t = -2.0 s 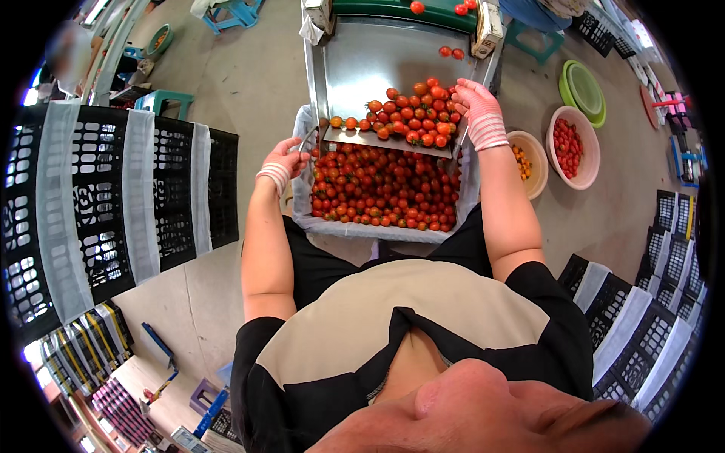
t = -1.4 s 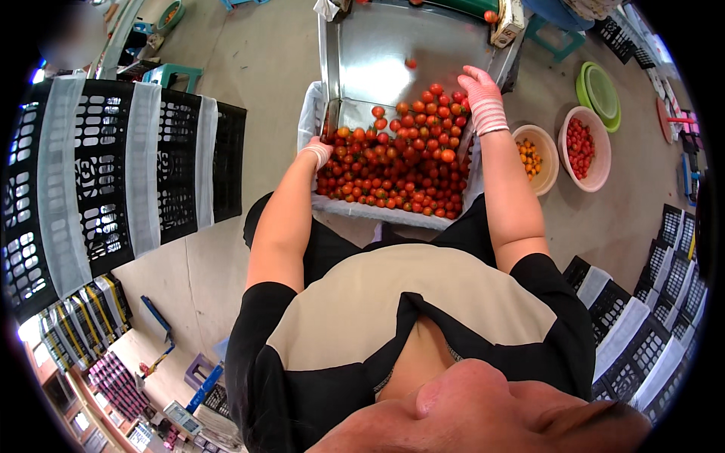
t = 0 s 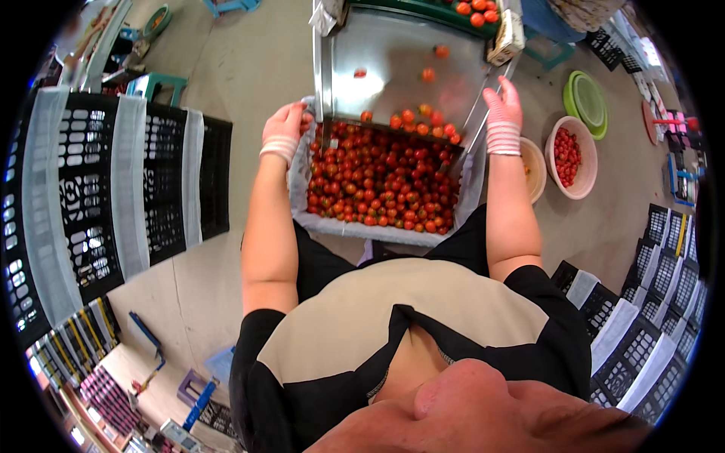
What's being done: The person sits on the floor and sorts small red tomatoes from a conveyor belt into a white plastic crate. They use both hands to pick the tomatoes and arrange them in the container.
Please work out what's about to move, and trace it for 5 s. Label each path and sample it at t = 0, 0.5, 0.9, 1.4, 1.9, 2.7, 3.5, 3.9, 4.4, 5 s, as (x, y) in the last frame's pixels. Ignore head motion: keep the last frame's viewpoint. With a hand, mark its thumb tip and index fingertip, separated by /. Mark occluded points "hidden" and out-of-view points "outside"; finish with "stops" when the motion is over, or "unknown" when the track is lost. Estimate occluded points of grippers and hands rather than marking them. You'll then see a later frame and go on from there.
right hand: (484, 89)/(497, 76) (476, 91)/(490, 77) (472, 93)/(485, 78) (471, 94)/(483, 78) (477, 90)/(487, 78) (483, 90)/(490, 81) (476, 90)/(486, 79) (475, 90)/(484, 79) (470, 93)/(479, 80) (446, 97)/(458, 83)

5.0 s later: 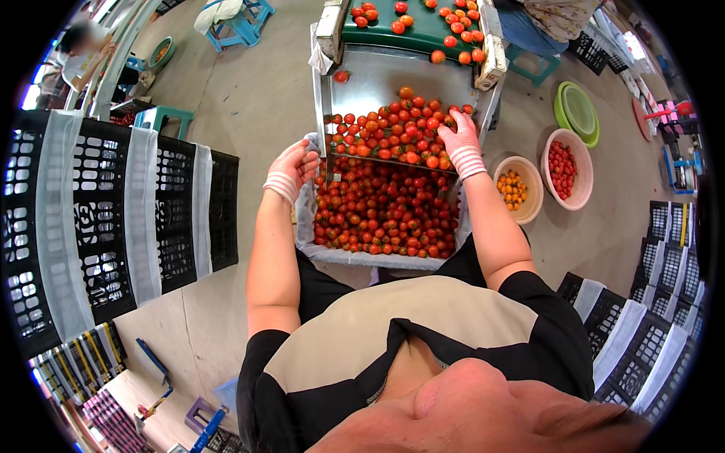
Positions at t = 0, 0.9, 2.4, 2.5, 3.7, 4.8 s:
left hand: (301, 147)/(306, 142) (301, 152)/(306, 145) (309, 145)/(316, 136) (307, 146)/(315, 136) (319, 198)/(321, 186) (313, 201)/(315, 197)
right hand: (441, 126)/(452, 112) (436, 120)/(438, 111) (442, 138)/(449, 123) (446, 140)/(452, 125) (471, 131)/(473, 120) (441, 121)/(452, 109)

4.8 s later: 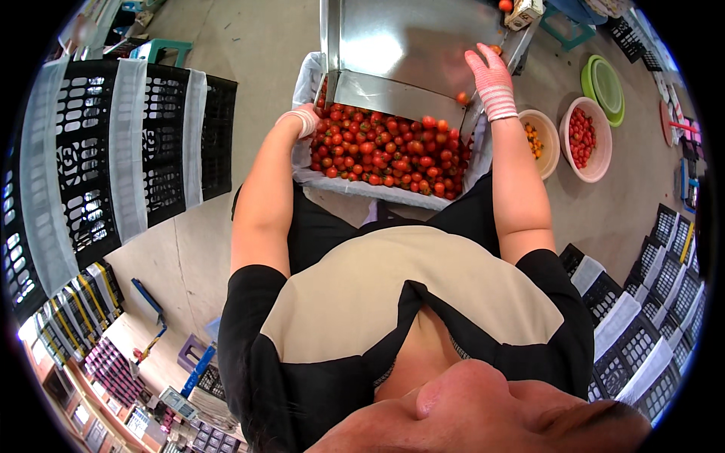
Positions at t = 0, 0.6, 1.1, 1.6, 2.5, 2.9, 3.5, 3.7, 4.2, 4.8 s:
metal chute gate with lever: (399, 100) (399, 86) (402, 87) (400, 86) (400, 82) (401, 85) (403, 86) (408, 86) (401, 88) (400, 102)
left hand: (314, 124)/(316, 121) (309, 54)/(318, 54) (311, 54)/(319, 54) (314, 54)/(322, 54) (315, 58)/(324, 59) (314, 56)/(324, 56) (314, 52)/(323, 51) (313, 50)/(323, 50) (307, 80)/(311, 71) (308, 110)/(309, 109)
right hand: (465, 51)/(478, 43) (455, 75)/(456, 73) (415, 166)/(407, 148) (404, 142)/(394, 129) (343, 122)/(338, 99) (406, 128)/(406, 108) (436, 173)/(446, 152) (422, 187)/(433, 171) (449, 102)/(448, 94) (466, 62)/(472, 48)

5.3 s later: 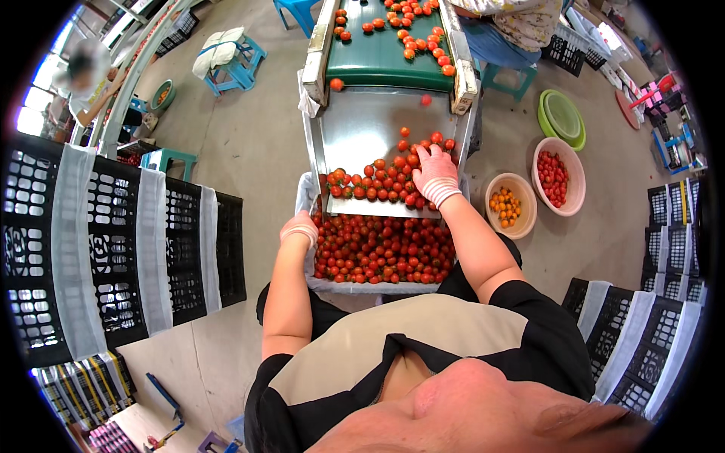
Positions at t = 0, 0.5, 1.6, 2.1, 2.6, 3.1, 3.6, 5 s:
right hand: (418, 171)/(422, 148) (415, 174)/(413, 147) (415, 192)/(411, 183) (412, 187)/(404, 177) (415, 168)/(417, 141) (393, 207)/(387, 184) (355, 168)/(363, 148) (397, 212)/(400, 206)

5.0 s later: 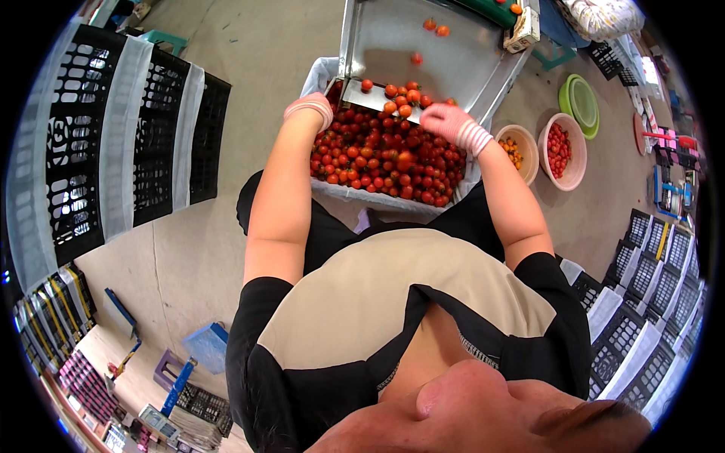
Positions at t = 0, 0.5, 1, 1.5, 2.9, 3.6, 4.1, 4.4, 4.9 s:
left hand: (318, 115)/(315, 111) (321, 114)/(317, 110) (321, 117)/(318, 113) (319, 114)/(317, 109) (317, 54)/(329, 57) stops
right hand: (422, 119)/(422, 115) (360, 80)/(370, 61) (402, 119)/(404, 112) (434, 98)/(442, 91) (390, 198)/(390, 186) (388, 203)/(381, 192) stops

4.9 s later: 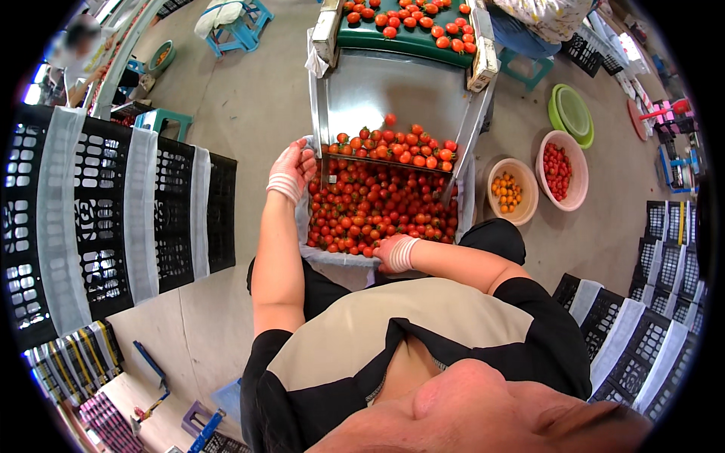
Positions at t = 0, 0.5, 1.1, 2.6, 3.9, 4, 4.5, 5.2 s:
small red tomato: hidden hidden hidden hidden hidden hidden (391, 214) (375, 201)
right hand: (383, 269)/(376, 256) (384, 249)/(368, 236) (388, 243)/(375, 231) (391, 268)/(377, 254) (406, 216)/(398, 206) (407, 217)/(399, 206) (392, 222)/(387, 211) (381, 209)/(366, 186)

